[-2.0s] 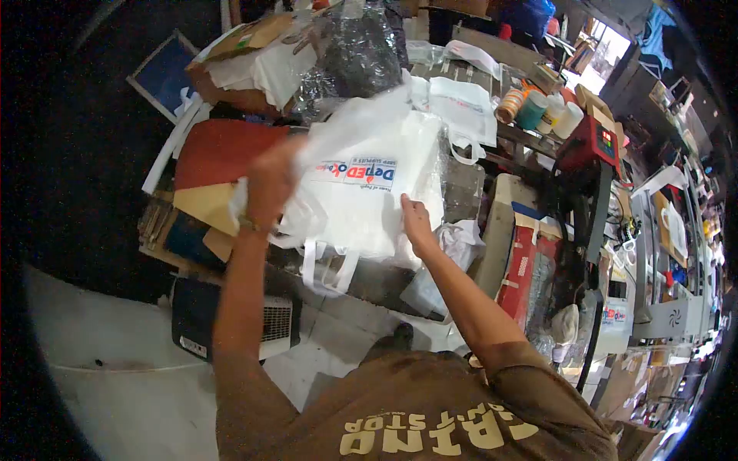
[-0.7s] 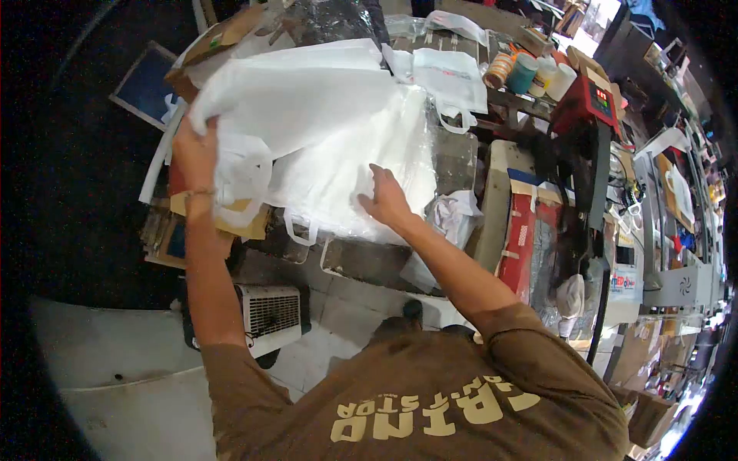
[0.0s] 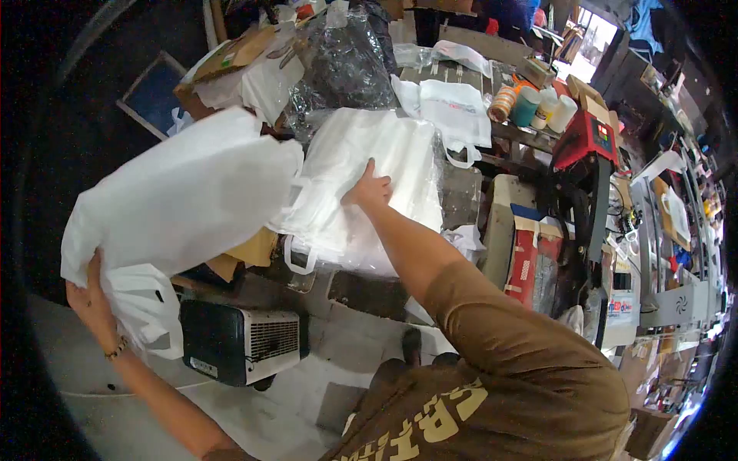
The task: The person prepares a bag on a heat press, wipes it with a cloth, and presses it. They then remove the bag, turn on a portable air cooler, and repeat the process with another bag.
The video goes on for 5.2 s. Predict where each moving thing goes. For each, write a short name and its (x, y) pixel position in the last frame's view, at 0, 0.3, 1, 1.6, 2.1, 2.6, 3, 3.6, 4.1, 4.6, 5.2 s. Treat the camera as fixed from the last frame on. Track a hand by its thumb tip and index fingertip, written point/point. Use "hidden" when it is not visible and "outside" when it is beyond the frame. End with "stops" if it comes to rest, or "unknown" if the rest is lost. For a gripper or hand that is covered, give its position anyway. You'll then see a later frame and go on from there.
bunch of printed white tote bags: (184, 196) (188, 227) (372, 175) (368, 180) stops
heat press upper platen with handle: (544, 271) (544, 271) (544, 271) (541, 278) (548, 263) (613, 159) (613, 159) (613, 159) hidden hidden hidden
black and white portable air cooler: (240, 342) (240, 342) (240, 342) (240, 342) (240, 342) (240, 342) (240, 342) (185, 373) (208, 342) (237, 332) (237, 332)
black power plug with cord: hidden hidden hidden hidden hidden (270, 347) (270, 347) hidden hidden (249, 392) (160, 441)
left hand: (92, 254)/(84, 246) (98, 251)/(91, 245) (391, 227)/(393, 216) (596, 296)/(575, 271) (624, 267)/(609, 254) (404, 404)/(398, 397) (346, 426)/(348, 425) (241, 364)/(234, 363) (229, 355)/(225, 357) (231, 382)/(229, 388) outside/(172, 456)
right hand: (345, 195)/(374, 163) (341, 182)/(371, 150) (451, 206)/(448, 198) (549, 399)/(565, 372) (614, 403)/(628, 368) unknown

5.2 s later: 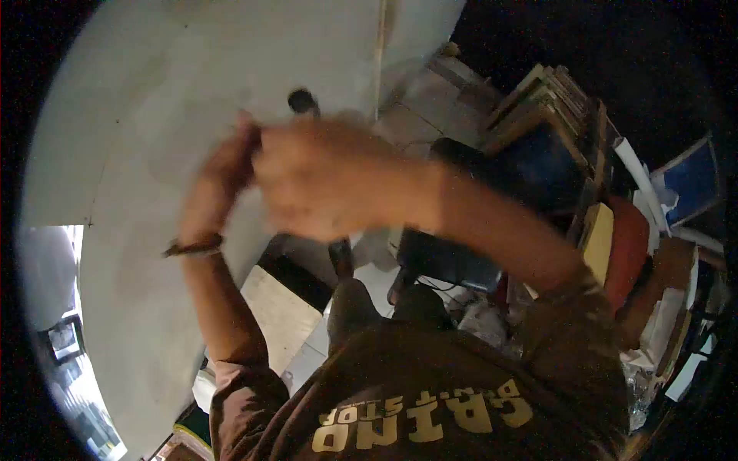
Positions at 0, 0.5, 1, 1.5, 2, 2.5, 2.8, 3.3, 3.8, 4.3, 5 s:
black and white portable air cooler: (455, 248) (455, 248) (455, 248) (455, 248) (462, 220) (459, 212) (424, 240) (393, 209) (372, 239) (388, 189) (384, 175)
black power plug with cord: (302, 106) (312, 195) (327, 176) (324, 173) (326, 172) (326, 172) (326, 172) (326, 172) hidden hidden hidden
left hand: (239, 131)/(263, 131) (310, 197)/(313, 201) (330, 178)/(332, 177) (327, 176)/(329, 173) (365, 205)/(367, 203) (409, 254)/(402, 239) (405, 311)/(391, 294) (403, 278)/(380, 273) (398, 309)/(379, 304) (402, 245)/(382, 240) (348, 203)/(313, 195)
right hand: (289, 208)/(302, 193) (380, 215)/(389, 200) (495, 246)/(514, 243) (495, 247)/(517, 245) (500, 232)/(524, 230) (494, 232)/(517, 230) (462, 244)/(484, 227) (423, 190)/(441, 163) (391, 225)/(403, 189) (416, 160)/(429, 137) (427, 172)/(454, 152)

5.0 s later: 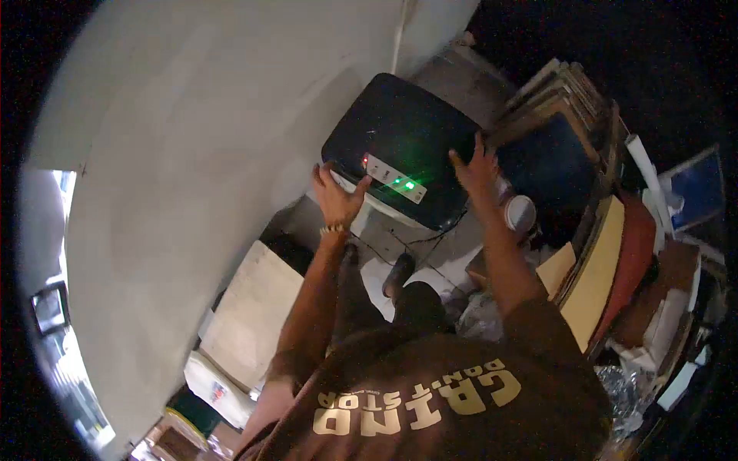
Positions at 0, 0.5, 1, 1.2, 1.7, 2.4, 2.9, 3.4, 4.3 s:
black and white portable air cooler: (401, 152) (409, 150) (410, 153) (408, 154) (410, 152) (407, 156) (407, 163) (405, 167) (420, 179)
left hand: (367, 174)/(330, 164) (361, 160)/(340, 136) (345, 149)/(336, 130) (345, 148)/(335, 131) (379, 176)/(362, 135) (372, 172)/(360, 137) (367, 168)/(359, 138) (372, 150)/(355, 122) (378, 201)/(379, 202)
right hand: (450, 149)/(478, 132) (437, 235)/(451, 233) (421, 208)/(410, 197) (425, 205)/(411, 196) (403, 223)/(410, 217) (399, 210)/(413, 189) (377, 299)/(386, 284) (341, 385)/(349, 381) (346, 383)/(348, 380)

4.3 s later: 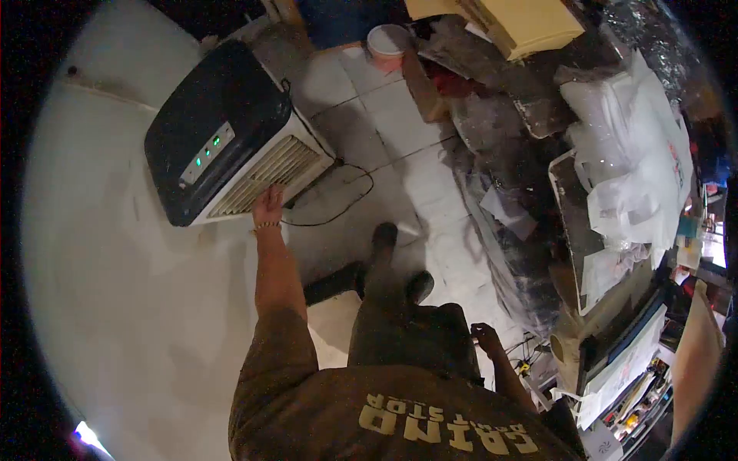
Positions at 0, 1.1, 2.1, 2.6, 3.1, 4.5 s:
clear transfer film: hidden (623, 360) (623, 360) (623, 364) (621, 360) (616, 391)
left hand: (267, 183)/(267, 183) (573, 310)/(579, 303) (631, 343)/(642, 332) (635, 342)/(643, 333) (636, 336)/(638, 332) (594, 420)/(595, 418)
right hand: (471, 325)/(470, 320) (571, 416)/(566, 414) (596, 399)/(610, 400) (597, 399)/(610, 400) (596, 402)/(607, 403) (597, 407)/(607, 407)

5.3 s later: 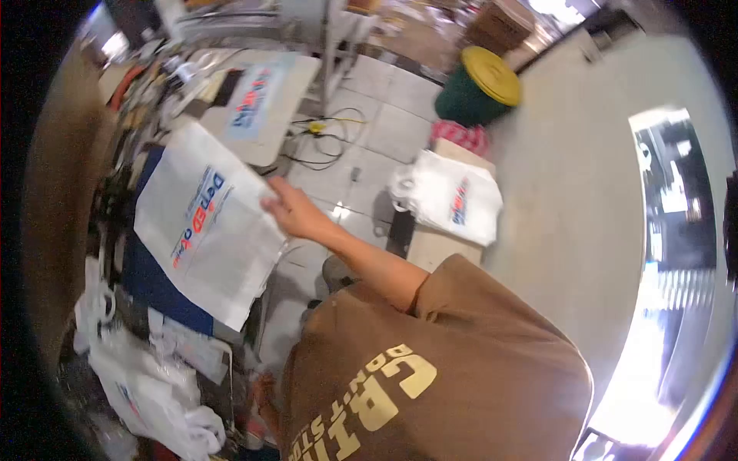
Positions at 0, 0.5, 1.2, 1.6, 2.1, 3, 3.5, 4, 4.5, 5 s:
white tote bag with DepED logo: (208, 221) (492, 178) (391, 183) stops
white tote bag with DepED logo: (131, 400) (131, 400) (131, 400) (136, 403) (134, 410) (194, 229) stops
clear transfer film: hidden hidden hidden (125, 407) (129, 414) (183, 232) (179, 230) (177, 230) (184, 232) (182, 234)
left hand: (271, 371)/(271, 370) (244, 381)/(247, 384) (239, 372)/(236, 376) (158, 394)/(153, 409) (143, 445)/(143, 446) (213, 300)/(193, 305) unknown
right hand: (269, 202)/(275, 179) (472, 210)/(474, 215) (416, 238)/(416, 242) (355, 210)/(370, 215) (205, 346)/(234, 340) (230, 206)/(228, 178) (229, 202)/(222, 163) (237, 196)/(228, 168) (210, 260)/(202, 255) (188, 243)/(188, 227)

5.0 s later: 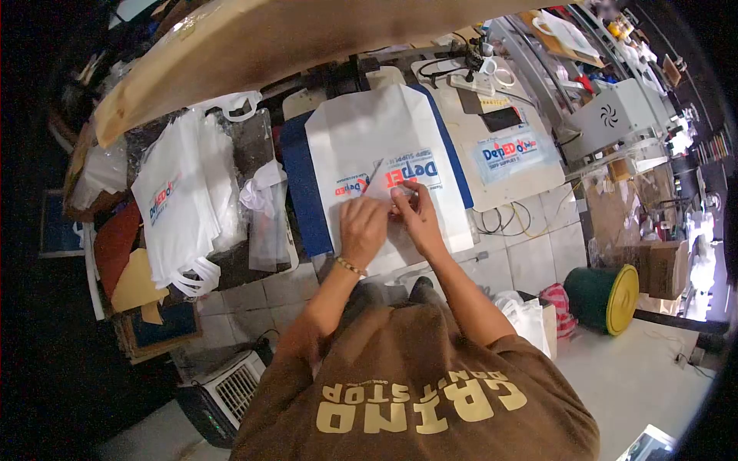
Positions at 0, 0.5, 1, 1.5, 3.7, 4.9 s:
heat press upper platen with handle: (277, 46) (277, 46) (277, 46) (277, 46) hidden (396, 204)
left hand: (381, 207)/(383, 205) (359, 186)/(365, 176) stops
right hand: (391, 198)/(399, 185) (405, 197)/(409, 182) stops

